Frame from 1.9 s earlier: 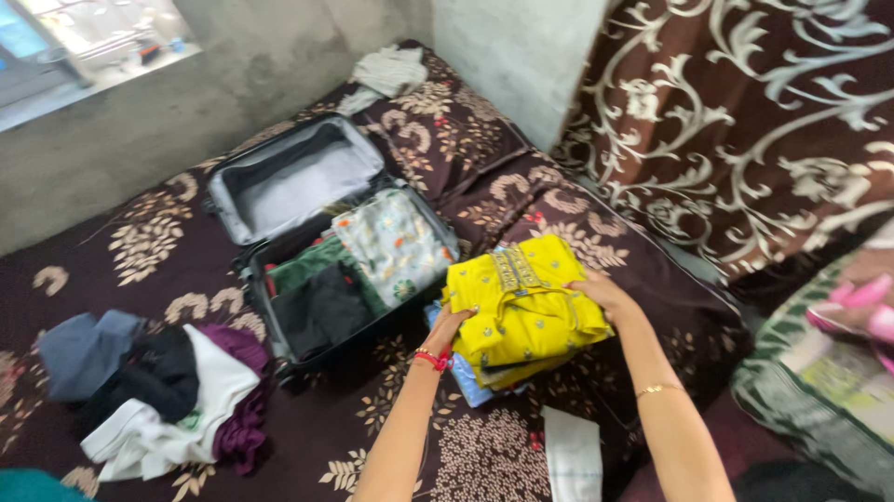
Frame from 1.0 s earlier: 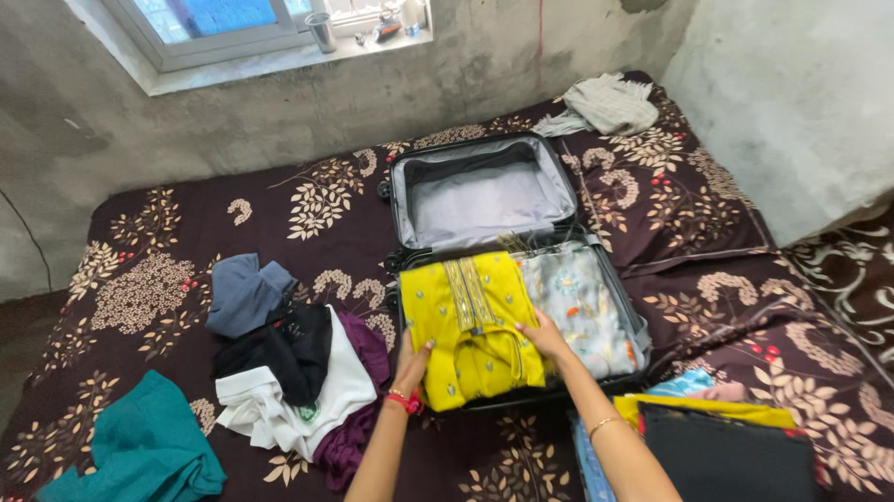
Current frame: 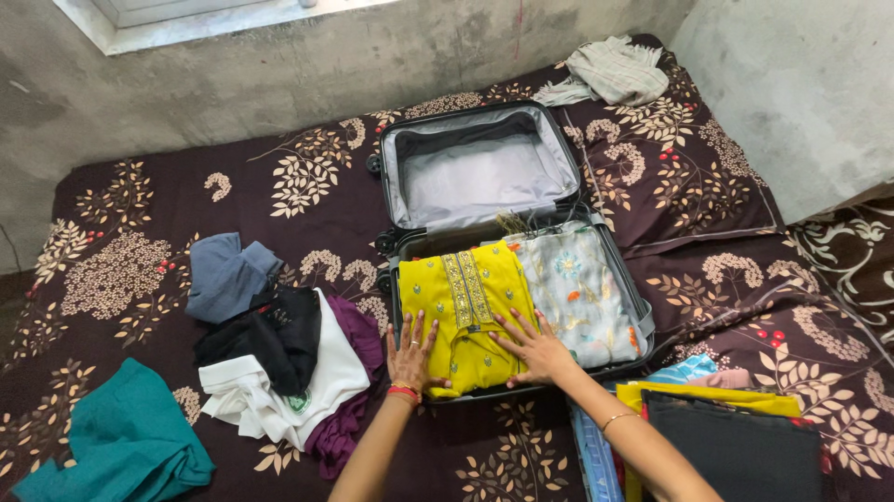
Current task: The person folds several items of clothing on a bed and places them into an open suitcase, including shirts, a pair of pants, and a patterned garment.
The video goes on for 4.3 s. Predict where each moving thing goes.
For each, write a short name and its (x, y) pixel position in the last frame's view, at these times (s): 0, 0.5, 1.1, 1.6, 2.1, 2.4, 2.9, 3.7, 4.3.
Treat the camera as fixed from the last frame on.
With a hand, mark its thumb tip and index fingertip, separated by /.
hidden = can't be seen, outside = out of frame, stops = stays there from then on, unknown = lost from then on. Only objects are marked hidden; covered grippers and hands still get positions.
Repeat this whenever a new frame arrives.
folded black garment: (733, 452) (733, 452) (744, 493) (744, 496) outside outside (711, 445) (579, 307) (579, 292)
left hand: (451, 389)/(435, 319) (475, 375)/(448, 330) (675, 491)/(637, 438) (674, 474)/(633, 443) (793, 490)/(755, 422) outside/(857, 452) (700, 402)/(718, 348) (563, 270)/(570, 244) (599, 300)/(588, 263)
right hand: (507, 390)/(491, 333) (557, 380)/(559, 355) (777, 499)/(824, 490) (789, 499)/(796, 490) outside/(808, 498) outside/(779, 500) (725, 459)/(680, 431) (572, 347)/(569, 343) (545, 352)/(594, 305)

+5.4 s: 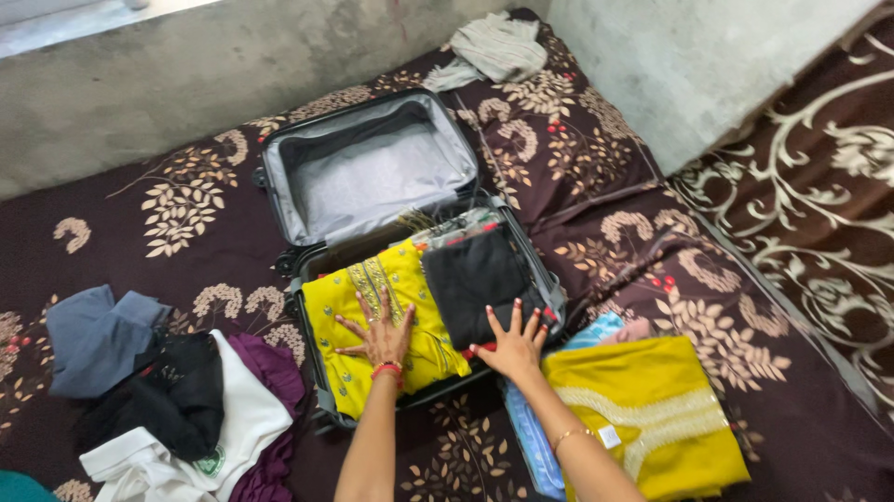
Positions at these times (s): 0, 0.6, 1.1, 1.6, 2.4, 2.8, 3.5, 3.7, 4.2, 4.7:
mustard top with lace neckline: (647, 416) (636, 421) (651, 434) (655, 433) (391, 300) (396, 331) (382, 329) (384, 327) (402, 340) (402, 340)
black garment with red flowers: hidden hidden hidden (634, 395) (634, 395) (634, 395) (634, 395) (634, 395) (634, 395) (624, 428)
left hand: (414, 309)/(384, 288) (571, 406)/(538, 371) (583, 416)/(564, 409) (572, 411)/(559, 385) (339, 311)/(326, 298) (348, 342)/(328, 334) (392, 346)/(360, 309) (394, 346)/(364, 309) (409, 345)/(372, 318) (574, 424)/(538, 400)
right hand: (474, 348)/(490, 306) (679, 394)/(703, 371) (701, 409)/(695, 403) (695, 401)/(694, 374) (448, 270)/(444, 255) (452, 308)/(450, 295) (418, 348)/(407, 300) (419, 346)/(409, 298) (468, 335)/(475, 289) (659, 404)/(690, 373)

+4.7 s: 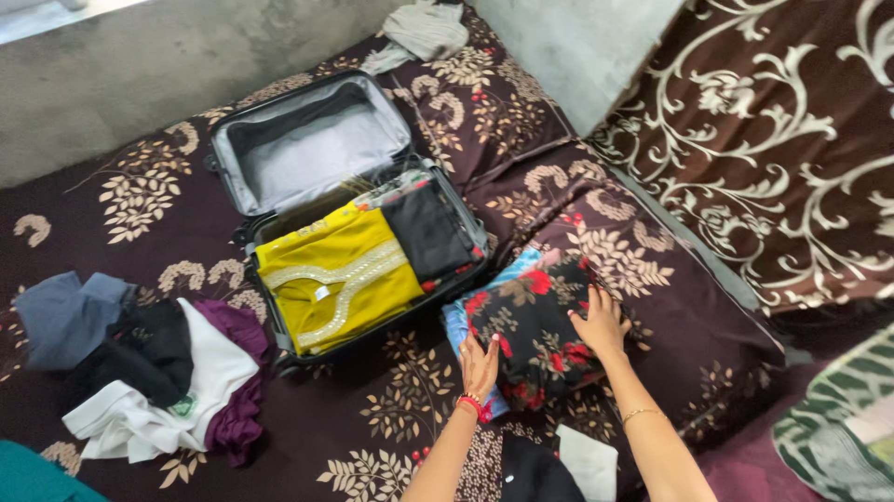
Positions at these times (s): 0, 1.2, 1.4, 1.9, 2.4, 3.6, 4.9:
black garment with red flowers: (538, 335) (553, 334) (542, 327) (419, 230) (405, 224) (343, 350) (403, 211)
left hand: (498, 338)/(469, 327) (514, 337)/(479, 319) (495, 320)/(473, 294) (384, 200)/(378, 169) (357, 189)/(356, 170) (269, 348)/(255, 318) (393, 187)/(374, 165)
right hand: (569, 314)/(592, 284) (589, 308)/(591, 306) (588, 299)/(586, 294) (470, 243)/(474, 239) (409, 264)/(414, 261) (420, 380)/(422, 347) (406, 228)/(421, 182)

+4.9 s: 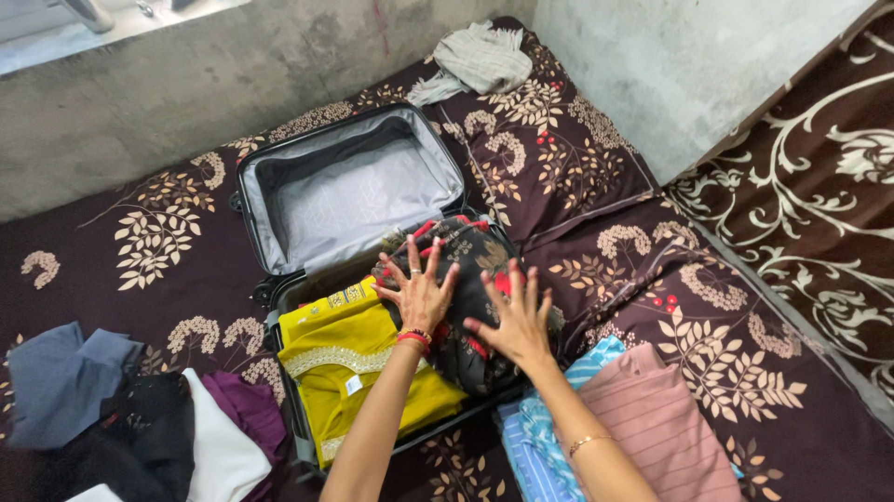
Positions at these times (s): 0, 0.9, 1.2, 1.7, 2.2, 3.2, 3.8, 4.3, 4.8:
pink striped top: (650, 425) (650, 425) (633, 445) (646, 453) (664, 451) (499, 421) (354, 359) stops
left hand: (456, 268)/(435, 240) (501, 356)/(481, 324) (570, 476)/(558, 457) (620, 482)/(578, 464) (663, 473)/(613, 430) (451, 461)/(408, 406) (328, 387)/(282, 366) (366, 359)/(352, 331) (364, 362)/(355, 336)
right hand: (469, 319)/(492, 267) (583, 355)/(598, 336) (671, 430)/(701, 405) (673, 447)/(700, 424) (689, 443)/(699, 420) (553, 374)/(530, 369) (379, 329)/(395, 299) (364, 359)/(367, 315) (362, 359)/(367, 318)

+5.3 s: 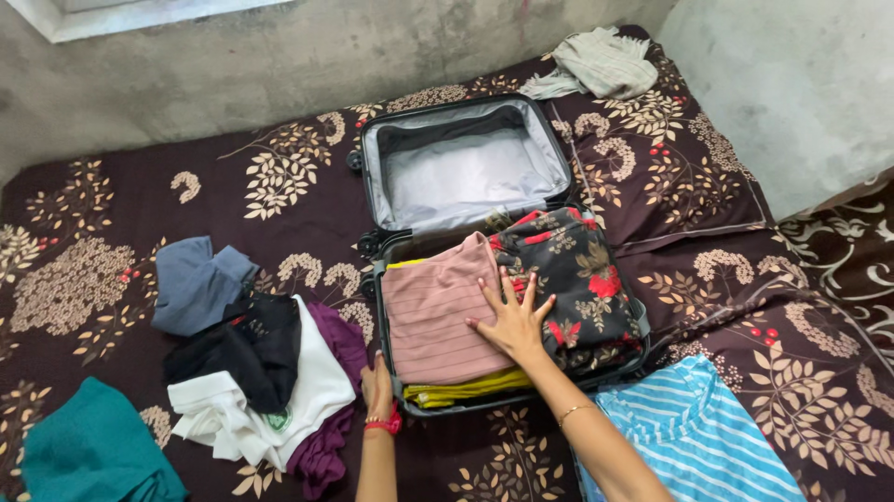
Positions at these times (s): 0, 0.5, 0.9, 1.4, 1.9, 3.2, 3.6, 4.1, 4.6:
gray suitcase strap with buckle: (381, 356) (386, 364) (372, 358) (320, 325) (444, 300) (463, 301) (467, 301) (468, 305) (502, 297)
gray suitcase strap with buckle: (641, 314) (641, 314) (641, 314) (643, 307) (585, 274) (577, 260) (563, 267) (568, 270) (528, 275)
left hand: (378, 351)/(371, 367) (384, 350)/(394, 354) (365, 356)/(374, 350) (313, 332)/(276, 333) (457, 304)/(451, 297) (474, 306)/(470, 304) (479, 315)/(475, 287) (478, 321)/(476, 293) (521, 316)/(502, 261)
right hand: (467, 323)/(482, 279) (495, 311)/(504, 281) (656, 300)/(657, 303) (645, 284)/(634, 288) (568, 292)/(583, 255) (574, 266)/(571, 259) (560, 272)/(556, 261) (565, 268)/(560, 262) (530, 280)/(526, 270)

